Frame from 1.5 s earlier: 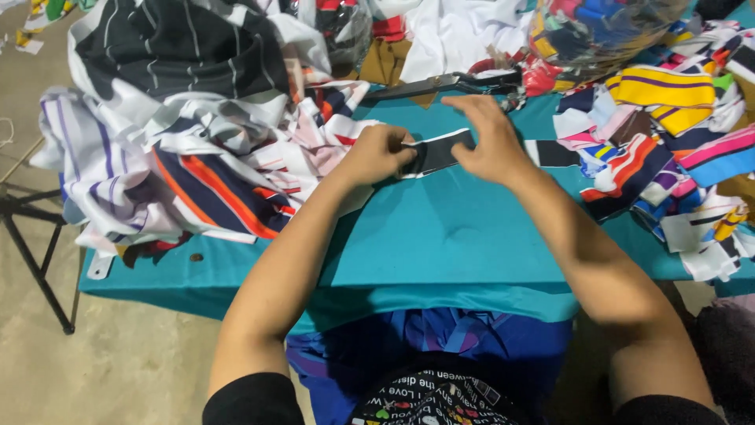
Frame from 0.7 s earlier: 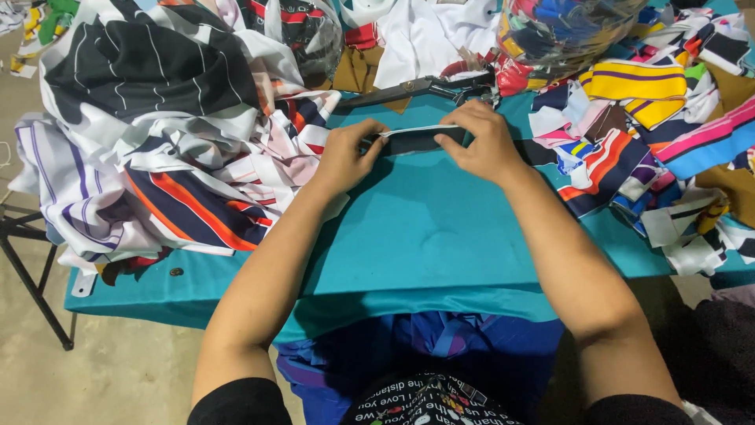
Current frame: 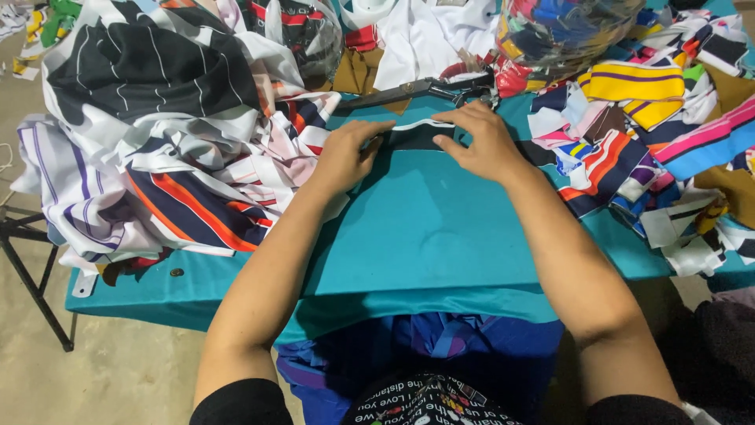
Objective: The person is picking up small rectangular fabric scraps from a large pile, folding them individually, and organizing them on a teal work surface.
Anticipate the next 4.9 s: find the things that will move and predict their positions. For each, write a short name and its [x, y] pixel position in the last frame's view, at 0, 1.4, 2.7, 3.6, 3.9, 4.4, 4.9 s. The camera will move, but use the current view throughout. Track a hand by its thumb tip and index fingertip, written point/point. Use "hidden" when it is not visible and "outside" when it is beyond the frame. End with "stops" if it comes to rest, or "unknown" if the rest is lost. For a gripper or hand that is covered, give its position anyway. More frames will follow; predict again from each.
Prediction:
black fabric strips with white edges, stacked: [416, 137] [412, 134] [408, 134] [414, 132] [414, 138] [393, 151] [411, 145]
left hand: [377, 137]/[393, 124] [377, 132]/[377, 122] [375, 132]/[375, 129] [387, 141]/[387, 139] [386, 144]/[388, 141] [390, 142]/[394, 147] [402, 150]/[407, 144]
right hand: [441, 136]/[436, 125] [448, 126]/[443, 122] [447, 124]/[445, 120] [453, 121]/[449, 116] [449, 122]/[452, 115] [410, 146]/[402, 138] [422, 152]/[407, 115]

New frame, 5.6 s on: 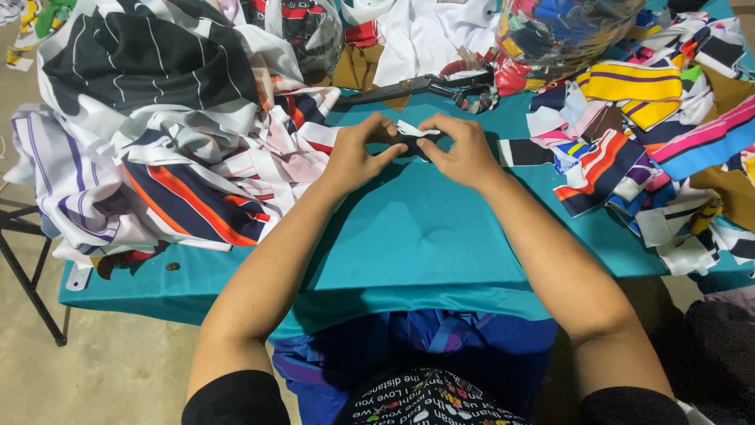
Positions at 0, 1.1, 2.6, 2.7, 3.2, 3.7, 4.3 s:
black fabric strips with white edges, stacked: [414, 139] [416, 146] [412, 146] [410, 145] [418, 161] [418, 159] [408, 138]
left hand: [403, 146]/[394, 134] [402, 150]/[414, 139] [397, 138]/[405, 128] [396, 140]/[400, 128] [416, 161]/[413, 117] [411, 159]/[411, 146] [404, 141]/[417, 127]
right hand: [424, 138]/[416, 133] [420, 141]/[416, 142] [419, 140]/[413, 139] [418, 141]/[413, 138] [413, 147]/[404, 146] [415, 138]/[415, 132] [413, 140]/[409, 127]

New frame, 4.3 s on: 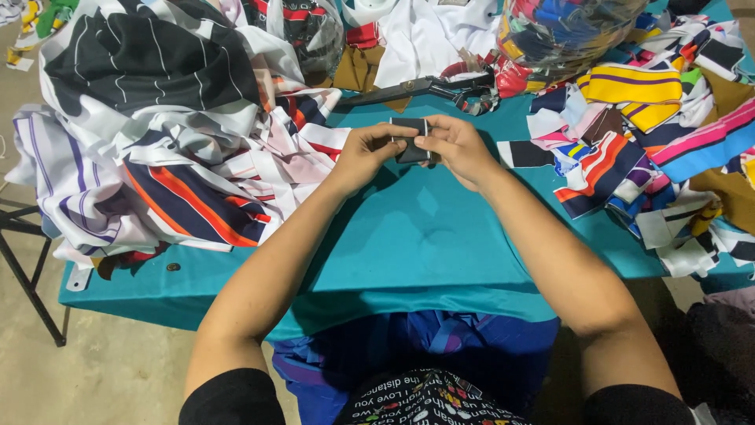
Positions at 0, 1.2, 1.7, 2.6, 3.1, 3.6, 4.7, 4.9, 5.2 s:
black fabric strips with white edges, stacked: [409, 139] [410, 143] [410, 148] [411, 162] [422, 176] [408, 156] [421, 148] stops
left hand: [405, 142]/[418, 128] [402, 147]/[405, 140] [398, 135]/[403, 138] [404, 163]/[421, 139] [414, 178]/[433, 147] [405, 163]/[415, 135] [410, 146]/[415, 124] [411, 151]/[423, 132] [416, 151]/[423, 134]
right hand: [414, 141]/[410, 128] [416, 143]/[411, 132] [424, 141]/[411, 135] [464, 134]/[453, 100] [407, 102]/[401, 73] [447, 130]/[449, 103] [414, 155]/[414, 149] [416, 154]/[419, 150] [425, 149]/[424, 144]

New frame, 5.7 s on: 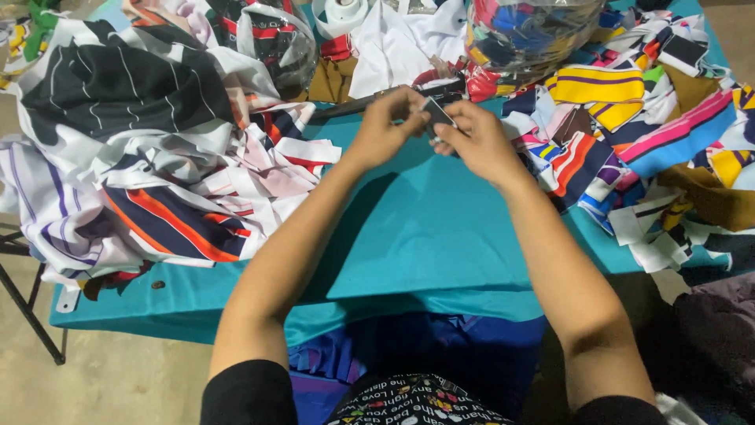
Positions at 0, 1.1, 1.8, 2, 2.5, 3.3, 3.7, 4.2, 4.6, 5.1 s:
black fabric strips with white edges, stacked: [436, 117] [466, 157] [587, 4] hidden hidden hidden hidden hidden hidden hidden
long black fabric strip with white end: [501, 158] [501, 158] [501, 158] [501, 158] [501, 158] [476, 172] [373, 187] [383, 186] [383, 160] [387, 162]
left hand: [427, 116]/[425, 112] [456, 155]/[456, 149] [463, 138]/[462, 134] [460, 149]/[462, 141] [461, 157]/[463, 156] [426, 178]/[422, 180] [311, 160]/[317, 167] [368, 165]/[366, 178] [365, 141]/[359, 138] [378, 161]/[367, 158]
right hand: [437, 131]/[438, 118] [502, 145]/[490, 141] [599, 11]/[602, 8] outside [537, 144]/[541, 125] [528, 158]/[530, 154] [461, 169]/[458, 168] [385, 194]/[394, 198] [393, 138]/[372, 134] [391, 136]/[397, 130]

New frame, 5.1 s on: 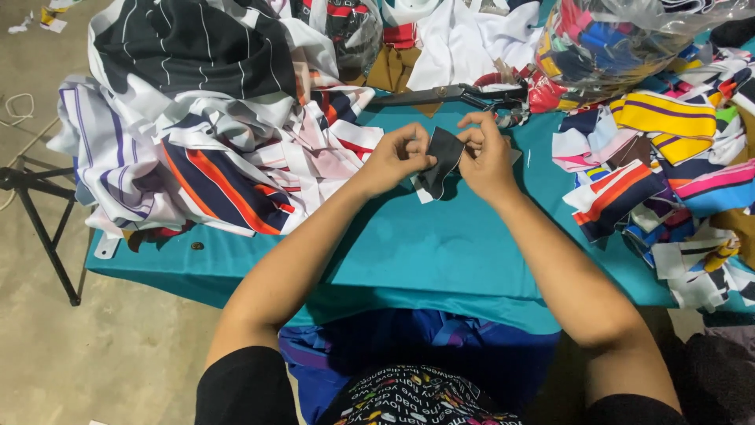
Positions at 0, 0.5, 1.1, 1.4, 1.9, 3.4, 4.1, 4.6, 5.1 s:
long black fabric strip with white end: [440, 159] [430, 156] [432, 158] [435, 157] [437, 148] [411, 114] [431, 136] [484, 128] [464, 75]
black and white fabric scrap: [513, 155] [513, 155] [513, 155] [513, 155] [513, 155] [462, 122] [450, 129] [481, 161] [461, 133]
left hand: [436, 158]/[427, 153] [411, 142]/[441, 133] [413, 147]/[440, 150] [416, 144]/[442, 135] [432, 153]/[444, 112] [409, 131]/[401, 89] [412, 123]/[418, 92] [415, 142]/[420, 101] [443, 165]/[450, 176]
right hand: [452, 134]/[459, 129] [459, 141]/[463, 144] [486, 169]/[485, 157] [465, 139]/[472, 136] [439, 143]/[432, 145] [438, 145]/[429, 132] [443, 154]/[432, 158] [494, 130]/[473, 113] [475, 85]/[457, 42]

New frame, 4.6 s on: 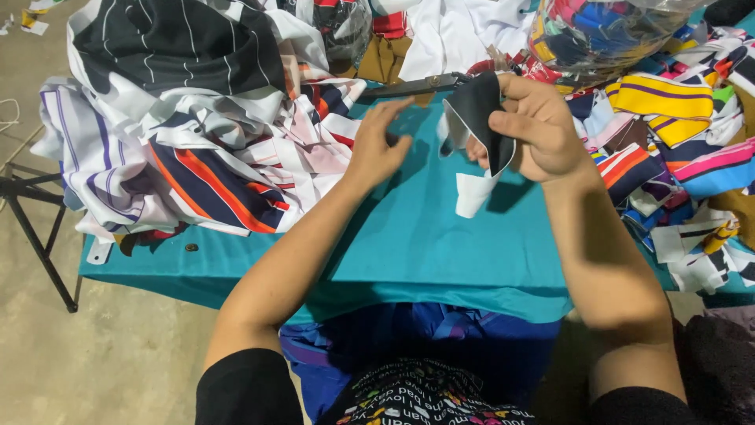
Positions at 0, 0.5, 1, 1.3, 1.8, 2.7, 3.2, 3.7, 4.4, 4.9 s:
long black fabric strip with white end: [478, 118] [455, 63] [431, 84] [411, 139] [415, 142] [412, 134] [412, 143] [424, 145] [395, 133] [381, 130]
black and white fabric scrap: [475, 148] [448, 115] [428, 135] [422, 172] [444, 153] [439, 166] [453, 165] [452, 171] [439, 160] [424, 142]
left hand: [409, 136]/[412, 93] [438, 158]/[446, 168] [407, 119]/[428, 121] [401, 106]/[422, 102] [408, 118]/[427, 103] [394, 113]/[408, 83] [406, 117]/[392, 148] [430, 143]/[435, 137] [443, 165]/[445, 145] [421, 126]/[423, 129]
right hand: [488, 119]/[467, 103] [467, 73]/[447, 30] [441, 109]/[416, 56] [418, 149]/[403, 127] [480, 135]/[475, 97] [427, 165]/[433, 175] [437, 148]/[434, 151] [438, 147]/[432, 152] [488, 163]/[474, 138] [442, 124]/[456, 132]

